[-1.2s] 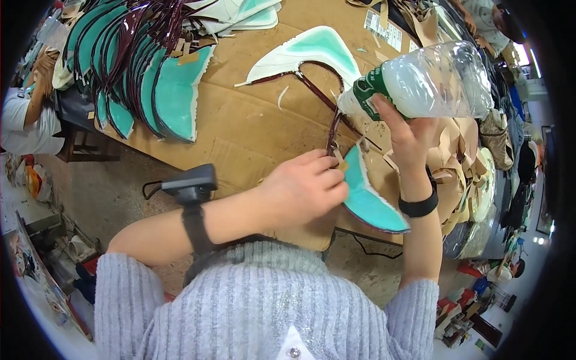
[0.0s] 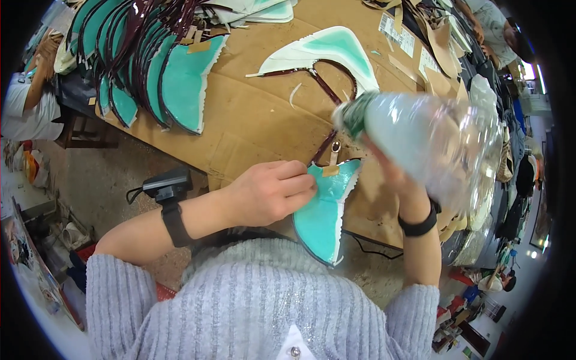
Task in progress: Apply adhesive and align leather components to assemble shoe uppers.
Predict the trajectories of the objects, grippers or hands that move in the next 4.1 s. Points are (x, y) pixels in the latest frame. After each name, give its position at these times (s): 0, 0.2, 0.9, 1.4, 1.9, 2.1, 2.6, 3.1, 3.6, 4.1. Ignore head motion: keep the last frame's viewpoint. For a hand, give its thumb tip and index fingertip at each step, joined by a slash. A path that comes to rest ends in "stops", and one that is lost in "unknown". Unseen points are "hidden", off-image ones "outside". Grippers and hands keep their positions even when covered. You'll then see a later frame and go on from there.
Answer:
clear plastic glue bottle with green label: (419, 139) (433, 113) (444, 101) (407, 126) (358, 13) (374, 14) (359, 16) (369, 16) (534, 160) (503, 204)
teal and white shoe upper with maroon straps: (328, 180) (327, 181) (328, 180) (328, 185) (331, 181) (330, 179) (331, 181) (332, 180) (314, 176) (305, 169)
left hand: (296, 202)/(308, 190) (295, 202)/(307, 190) (295, 201)/(307, 189) (295, 203)/(311, 189) (294, 204)/(310, 191) (295, 204)/(311, 191) (297, 205)/(312, 192) (296, 203)/(308, 191) (284, 196)/(300, 182) (257, 170)/(286, 152)
right hand: (370, 135)/(394, 97) (389, 123)/(418, 91) (406, 102)/(428, 81) (365, 145)/(401, 103) (331, 39)/(343, 13) (339, 39)/(351, 14) (335, 43)/(343, 18) (341, 39)/(351, 16) (542, 174)/(541, 164) (496, 196)/(503, 206)

